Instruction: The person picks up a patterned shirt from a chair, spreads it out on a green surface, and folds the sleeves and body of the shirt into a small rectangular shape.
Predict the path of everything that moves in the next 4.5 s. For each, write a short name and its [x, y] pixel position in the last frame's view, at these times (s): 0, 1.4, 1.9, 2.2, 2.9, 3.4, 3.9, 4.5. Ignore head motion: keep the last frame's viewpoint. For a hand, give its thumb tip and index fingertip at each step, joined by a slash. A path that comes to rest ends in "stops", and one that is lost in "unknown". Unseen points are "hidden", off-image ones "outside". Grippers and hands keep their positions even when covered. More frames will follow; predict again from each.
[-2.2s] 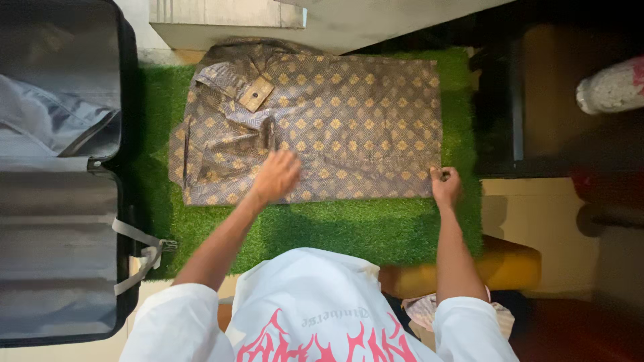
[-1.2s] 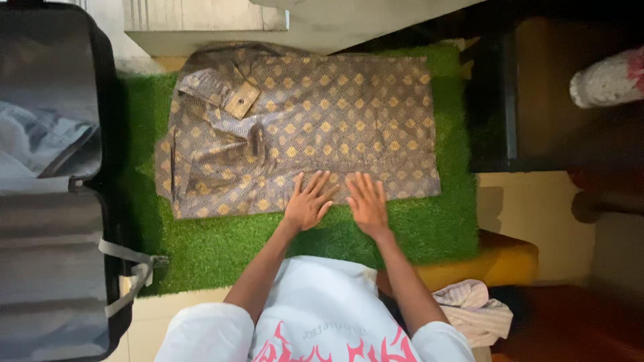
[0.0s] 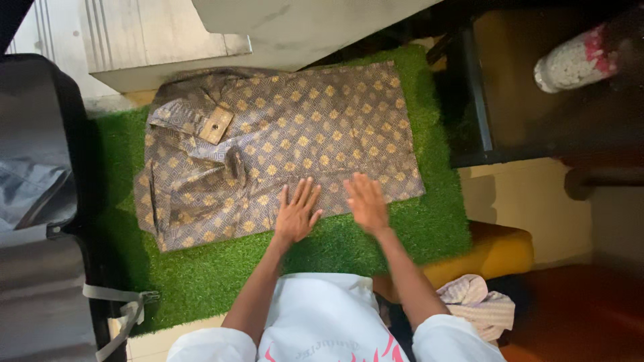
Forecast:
brown and gold patterned shirt: [282, 153] [281, 154] [278, 150] [284, 152] [280, 154] [282, 169] [272, 176] [285, 171]
left hand: [321, 210]/[318, 185] [247, 235]/[239, 214] [223, 231]/[202, 217] [233, 244]/[227, 220] [175, 250]/[183, 233] [176, 272]/[185, 255] [262, 244]/[255, 226] [229, 252]/[214, 232]
right hand: [352, 198]/[347, 179] [355, 209]/[362, 188] [355, 208]/[367, 188] [337, 221]/[345, 195] [411, 203]/[408, 185] [429, 216]/[422, 206] [317, 229]/[314, 213] [357, 206]/[370, 186]

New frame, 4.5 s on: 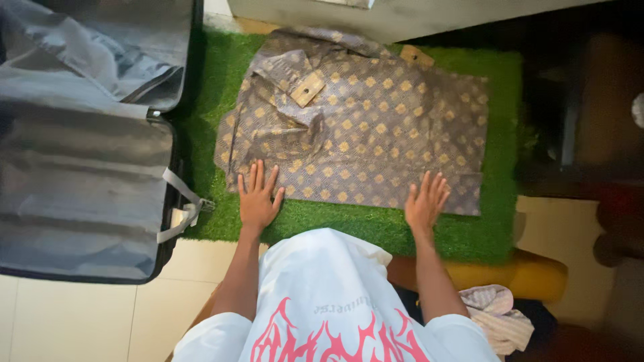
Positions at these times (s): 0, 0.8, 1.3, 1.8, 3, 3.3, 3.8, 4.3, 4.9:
left hand: [282, 189]/[275, 167] [284, 191]/[277, 166] [282, 191]/[275, 168] [271, 175]/[261, 166] outside outside [378, 200]/[392, 188] [275, 166]/[277, 138] [263, 184]/[264, 180]
right hand: [409, 185]/[426, 170] [441, 193]/[460, 181] [385, 199]/[393, 182] [438, 198]/[457, 180] [386, 202]/[390, 181] [379, 199]/[386, 180] [404, 167]/[411, 151] [428, 181]/[430, 177] [458, 168]/[468, 167]

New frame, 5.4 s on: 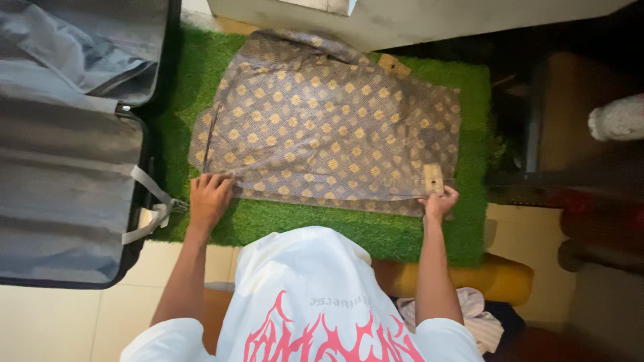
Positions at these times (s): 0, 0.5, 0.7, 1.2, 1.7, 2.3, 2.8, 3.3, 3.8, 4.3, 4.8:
brown and gold patterned shirt: [327, 127] [331, 127] [330, 128] [330, 127] [327, 138] [331, 138] [328, 139] [330, 142] [329, 153] [324, 156] [329, 147]
left hand: [231, 189]/[233, 179] [227, 195]/[223, 188] [226, 191]/[221, 183] [225, 189]/[223, 176] [271, 193]/[271, 177] [276, 191]/[276, 164] [248, 207]/[261, 180] [227, 200]/[249, 183] [243, 220]/[244, 197] [291, 190]/[288, 166] [251, 154]/[248, 146]
right hand: [432, 193]/[446, 186] [434, 192]/[450, 186] [433, 189]/[451, 185] [433, 198]/[460, 184] [385, 193]/[394, 176] [378, 196]/[393, 176] [397, 221]/[398, 195] [428, 219]/[413, 198] [412, 239]/[409, 210] [332, 202]/[340, 180] [351, 184]/[353, 173]

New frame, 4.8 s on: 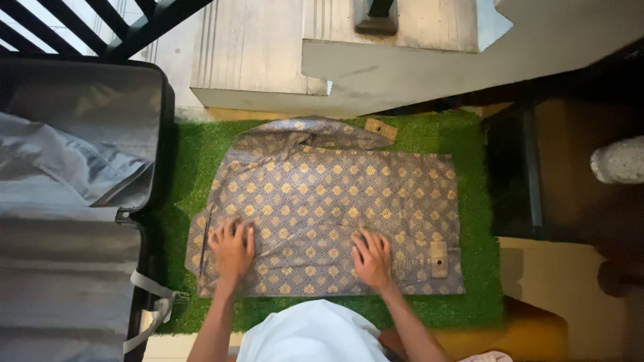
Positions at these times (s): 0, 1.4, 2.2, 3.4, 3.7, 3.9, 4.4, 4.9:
brown and gold patterned shirt: [328, 214] [318, 219] [325, 245] [325, 252] [328, 248] [327, 239] [325, 246] [325, 252]
left hand: [252, 231]/[249, 223] [231, 152]/[231, 154] [292, 221]/[280, 200] [262, 271]/[249, 260] [286, 229]/[276, 221] [317, 191]/[300, 179] [314, 168]/[313, 161] [253, 251]/[246, 243]
right hand: [354, 249]/[355, 236] [441, 195]/[446, 187] [426, 242]/[425, 233] [432, 252]/[434, 238] [432, 249]/[433, 236] [430, 243]/[432, 231] [429, 250]/[429, 235] [430, 248]/[431, 236]

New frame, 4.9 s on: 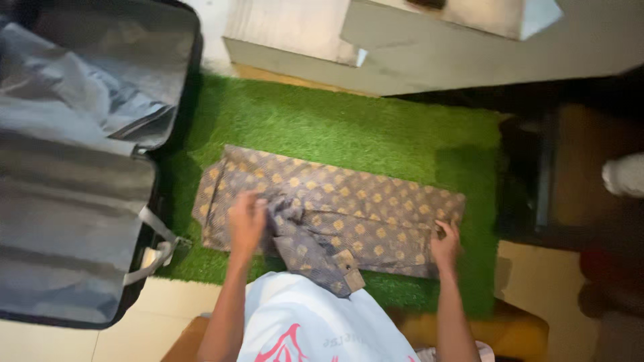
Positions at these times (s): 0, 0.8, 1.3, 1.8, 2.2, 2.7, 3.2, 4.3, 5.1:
left hand: [265, 201]/[258, 193] [241, 209]/[232, 211] [283, 180]/[277, 163] [314, 178]/[307, 159] [312, 187]/[311, 164] [286, 168]/[263, 150] [276, 164]/[260, 140] [274, 234]/[274, 210] [274, 234]/[264, 213]
right hand: [434, 230]/[436, 217] [436, 229]/[434, 222] [372, 197]/[370, 180] [385, 189]/[396, 176] [363, 198]/[374, 175] [384, 195]/[400, 178] [405, 193]/[424, 178] [355, 280]/[348, 262] [415, 229]/[419, 212]

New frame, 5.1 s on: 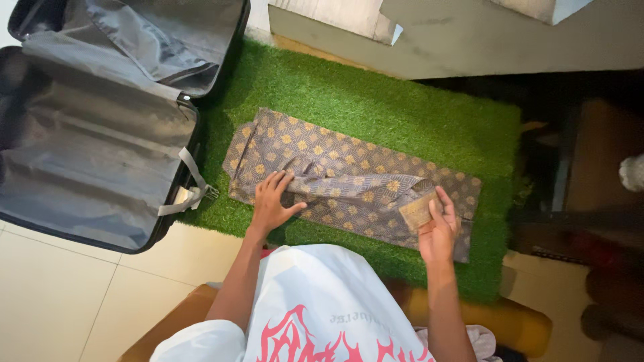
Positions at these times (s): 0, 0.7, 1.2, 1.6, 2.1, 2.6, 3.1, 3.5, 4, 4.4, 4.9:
left hand: [296, 198]/[289, 177] [288, 167]/[286, 156] [291, 192]/[287, 179] [286, 185]/[287, 176] [301, 137]/[297, 128] [326, 178]/[322, 163] [317, 161]/[310, 156] [317, 164]/[314, 154] [296, 120]/[287, 113] [289, 120]/[276, 130] [298, 129]/[289, 118]
right hand: [434, 203]/[439, 188] [468, 198]/[475, 191] [461, 205]/[458, 193] [452, 215]/[452, 201] [480, 206]/[490, 197] [454, 209]/[458, 207] [452, 208]/[453, 206] [453, 204]/[455, 200] [456, 199]/[457, 195] [461, 198]/[462, 195] [409, 195]/[416, 183]

